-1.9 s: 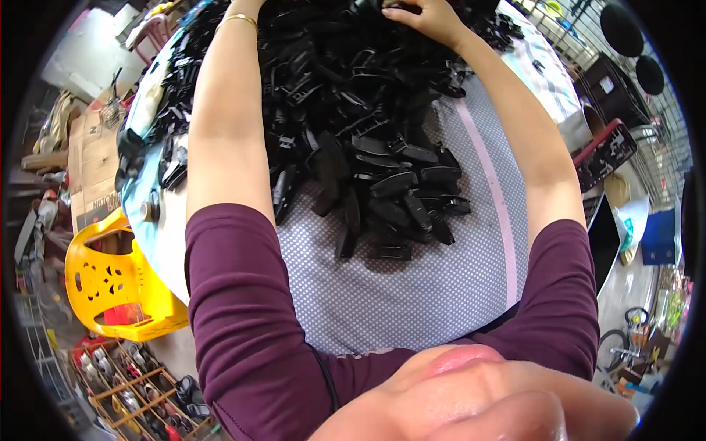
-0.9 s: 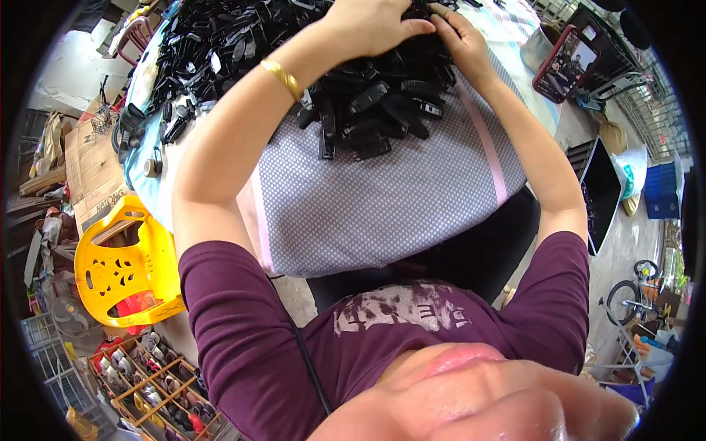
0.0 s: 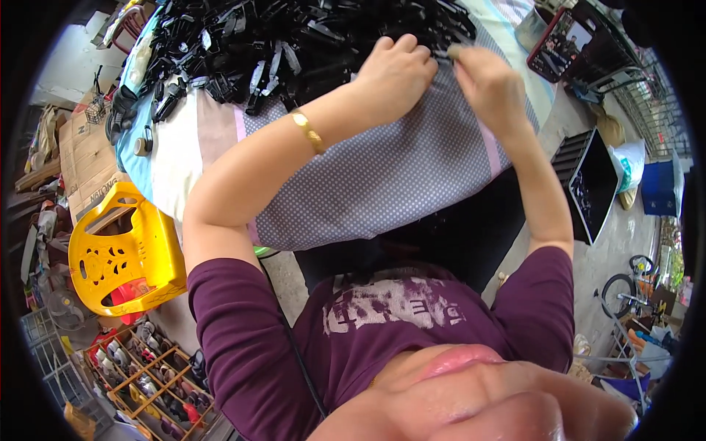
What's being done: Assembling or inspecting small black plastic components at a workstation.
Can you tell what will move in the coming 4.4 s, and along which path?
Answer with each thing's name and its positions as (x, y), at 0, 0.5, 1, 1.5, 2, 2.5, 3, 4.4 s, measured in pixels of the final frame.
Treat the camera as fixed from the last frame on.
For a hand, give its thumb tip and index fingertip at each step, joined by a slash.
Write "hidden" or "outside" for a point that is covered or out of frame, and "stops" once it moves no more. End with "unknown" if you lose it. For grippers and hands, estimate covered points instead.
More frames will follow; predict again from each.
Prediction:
black plastic clip: hidden (393, 39) (398, 63) (404, 83) (408, 126) (417, 146) stops
black plastic clip: hidden hidden hidden hidden hidden hidden (387, 81) (408, 124)
left hand: (408, 85)/(421, 70) (397, 47)/(399, 29) (389, 62)/(397, 43) (400, 79)/(408, 53) (422, 128)/(425, 97) (387, 107)/(393, 79) (385, 97)/(374, 77) (409, 118)/(422, 94)
right hand: (454, 64)/(450, 47) (444, 91)/(437, 72) (411, 82)/(410, 51) (402, 93)/(412, 70) (434, 117)/(431, 93) (462, 72)/(456, 47) (440, 99)/(435, 79) (420, 119)/(414, 100)

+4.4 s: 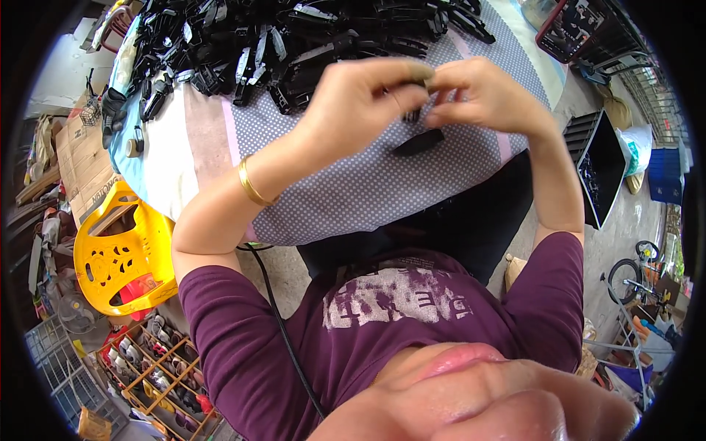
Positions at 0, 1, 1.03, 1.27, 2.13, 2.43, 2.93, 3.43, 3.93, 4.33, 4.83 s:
black plastic clip: (414, 106) (440, 166) stops
black plastic clip: hidden (375, 24) (375, 22) (372, 22) (365, 19) (379, 28) (408, 135) (405, 154) stops
black plastic clip: hidden hidden hidden hidden hidden hidden hidden hidden (359, 21) (349, 38) (363, 21)
left hand: (415, 99)/(428, 72) (377, 48)/(372, 20) (377, 48)/(371, 20) (361, 24)/(363, 21) (360, 33)/(359, 9) (348, 27)/(359, 9) (415, 138)/(433, 98) (366, 70)/(370, 66) (327, 21)/(345, 11) (326, 23)/(347, 17) (381, 34)/(381, 7)
right hand: (426, 99)/(419, 79) (390, 29)/(390, 17) (391, 31)/(389, 17) (391, 31)/(386, 17) (371, 47)/(373, 16) (365, 66)/(364, 32) (452, 4)/outside (446, 5)/(455, 2) outside (366, 42)/(349, 22) (386, 27)/(372, 9)

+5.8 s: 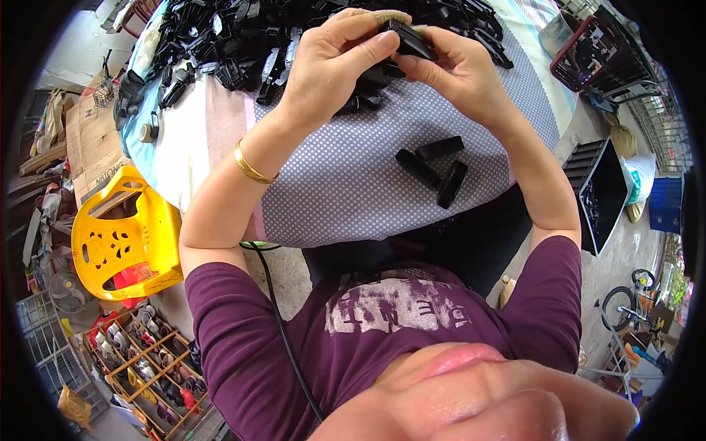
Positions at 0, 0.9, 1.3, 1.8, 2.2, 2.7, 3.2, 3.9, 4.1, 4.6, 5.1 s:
black plastic clip: (410, 40) (424, 130) stops
black plastic clip: hidden hidden hidden (370, 21) (374, 25) (382, 40) (416, 124) (399, 107) stops
black plastic clip: hidden hidden hidden hidden hidden hidden hidden hidden (399, 29) (382, 28) (381, 30)
left hand: (376, 38)/(387, 18) (431, 147)/(432, 118) (417, 68)/(428, 48) (355, 30)/(354, 10) (353, 40)/(351, 16) (363, 36)/(373, 15) (427, 143)/(440, 111) (400, 70)/(400, 62) (373, 40)/(368, 30) (352, 25)/(349, 5) (368, 36)/(370, 11)
right hand: (394, 73)/(390, 44) (431, 29)/(426, 11) (418, 9)/(422, 1) (388, 44)/(380, 23) (388, 51)/(381, 23) (372, 67)/(371, 45) (445, 20)/(451, 12) (451, 7)/outside (415, 37)/(402, 19) (399, 22)/(385, 22) (396, 43)/(392, 32)

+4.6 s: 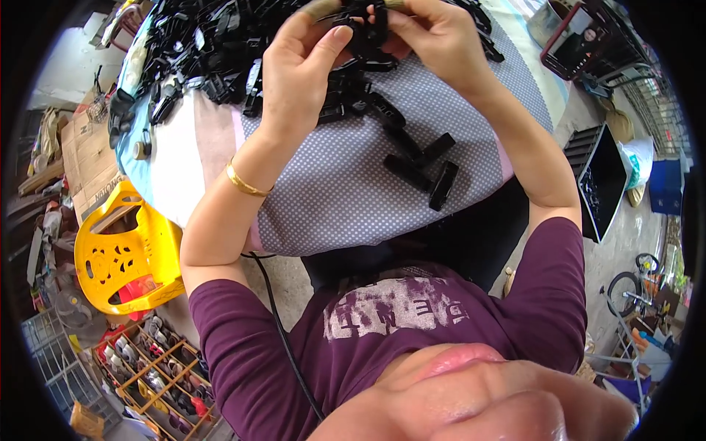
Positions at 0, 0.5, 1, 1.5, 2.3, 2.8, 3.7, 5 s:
black plastic clip: (364, 31) (363, 33) (365, 37) (351, 40) (352, 46) (367, 153) stops
left hand: (333, 30)/(330, 9) (350, 40)/(351, 14) (363, 42)/(354, 15) (350, 41)/(357, 11) (363, 50)/(354, 11) (371, 121)/(371, 95) (340, 49)/(339, 23) (334, 49)/(343, 18)
right hand: (381, 23)/(368, 23) (379, 45)/(375, 34) (371, 51)/(377, 41) (353, 68)/(348, 37) (366, 49)/(356, 14) (413, 39)/(404, 23) (387, 24)/outside (365, 48)/(370, 40)

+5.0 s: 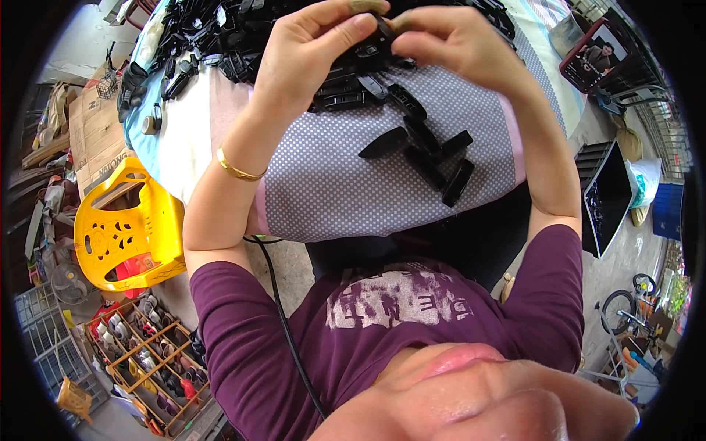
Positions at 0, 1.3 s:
black plastic clip: (377, 35) (391, 170)
left hand: (364, 35)/(375, 6) (338, 19)/(350, 10)
right hand: (394, 39)/(398, 32) (412, 18)/(401, 14)

